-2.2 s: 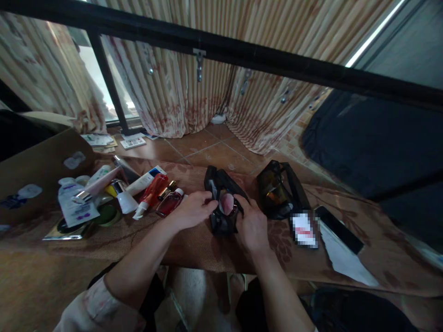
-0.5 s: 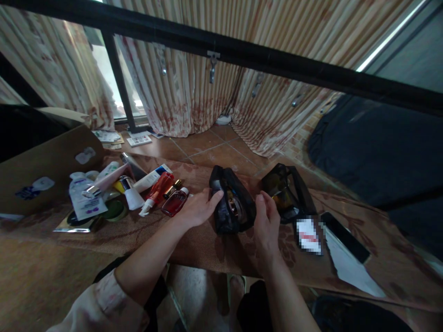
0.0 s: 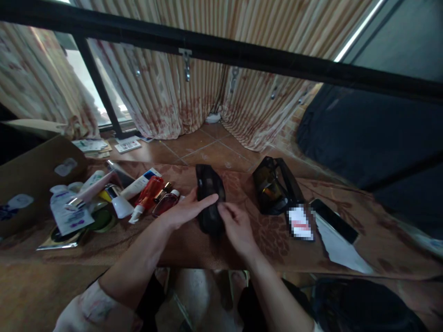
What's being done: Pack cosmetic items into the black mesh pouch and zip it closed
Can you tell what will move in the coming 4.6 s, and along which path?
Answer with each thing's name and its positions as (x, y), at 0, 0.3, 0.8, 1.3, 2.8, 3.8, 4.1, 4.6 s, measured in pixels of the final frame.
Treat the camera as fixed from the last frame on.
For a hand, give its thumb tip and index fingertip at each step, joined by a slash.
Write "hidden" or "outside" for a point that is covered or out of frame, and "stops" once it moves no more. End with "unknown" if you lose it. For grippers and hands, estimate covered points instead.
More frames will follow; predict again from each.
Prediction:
black mesh pouch: (210, 198) (204, 197) (220, 200) (227, 206) (225, 205) (223, 202) stops
round pink compact: hidden (206, 206) (217, 211) (228, 217) (224, 214) (225, 214) stops
left hand: (218, 195)/(214, 193) (200, 202)/(198, 199) (212, 196)/(214, 192) (221, 211)/(226, 212) (217, 181)/(224, 192) (223, 200)/(228, 201) (226, 215)/(217, 214) (224, 220)/(228, 206)
right hand: (219, 207)/(212, 206) (184, 242)/(176, 230) (219, 212)/(233, 191) (247, 212)/(243, 197) (245, 198)/(230, 202) (232, 207)/(229, 195) (238, 212)/(231, 201) (237, 209)/(231, 201)

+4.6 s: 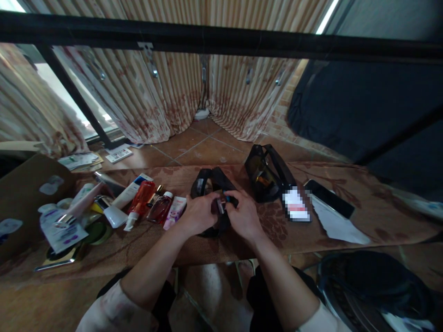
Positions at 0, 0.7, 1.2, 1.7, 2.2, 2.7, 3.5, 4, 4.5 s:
left hand: (218, 215)/(221, 200) (215, 196)/(216, 185) (206, 207)/(215, 198) (212, 204)/(215, 205) (209, 209)/(219, 198) (216, 216)/(217, 199) (215, 186)/(219, 179) (215, 188)/(210, 195) (206, 179)/(211, 188)
right hand: (229, 202)/(223, 195) (230, 192)/(231, 183) (233, 199)/(230, 185) (236, 199)/(230, 187) (237, 197)/(231, 187) (237, 197)/(231, 187) (234, 190)/(231, 187) (228, 191)/(222, 197) (227, 206)/(223, 200)

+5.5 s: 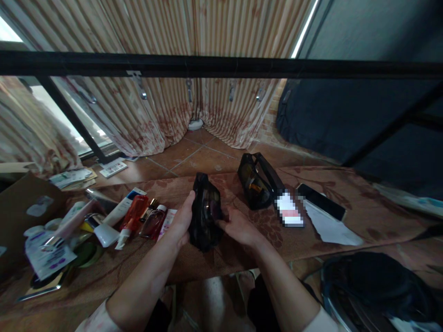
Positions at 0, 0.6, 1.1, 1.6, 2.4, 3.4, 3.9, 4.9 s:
left hand: (194, 191)/(209, 201) (198, 191)/(207, 199) (196, 209)/(204, 206) (215, 223)/(215, 225) (195, 202)/(194, 214) (194, 235)/(195, 203) (195, 225)/(192, 212) (195, 194)/(209, 203)
right hand: (216, 221)/(216, 213) (228, 200)/(224, 200) (225, 199)/(221, 200) (226, 204)/(220, 202) (224, 206)/(219, 205) (223, 208)/(219, 205) (220, 208)/(215, 206) (220, 201)/(216, 203)

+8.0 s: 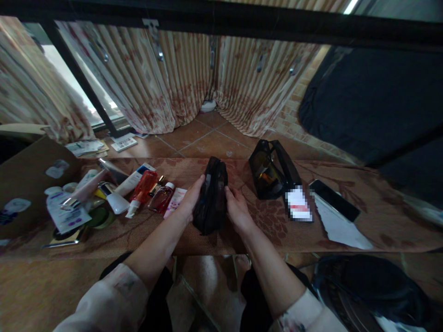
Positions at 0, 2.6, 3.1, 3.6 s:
black mesh pouch: (211, 196) (212, 196) (210, 192) (222, 188)
left hand: (204, 177)/(214, 182) (205, 176)/(214, 183) (197, 175)/(210, 180) (190, 168)/(197, 170)
right hand: (225, 187)/(220, 188) (224, 187)/(220, 188) (226, 184)/(222, 185) (254, 179)/(248, 180)

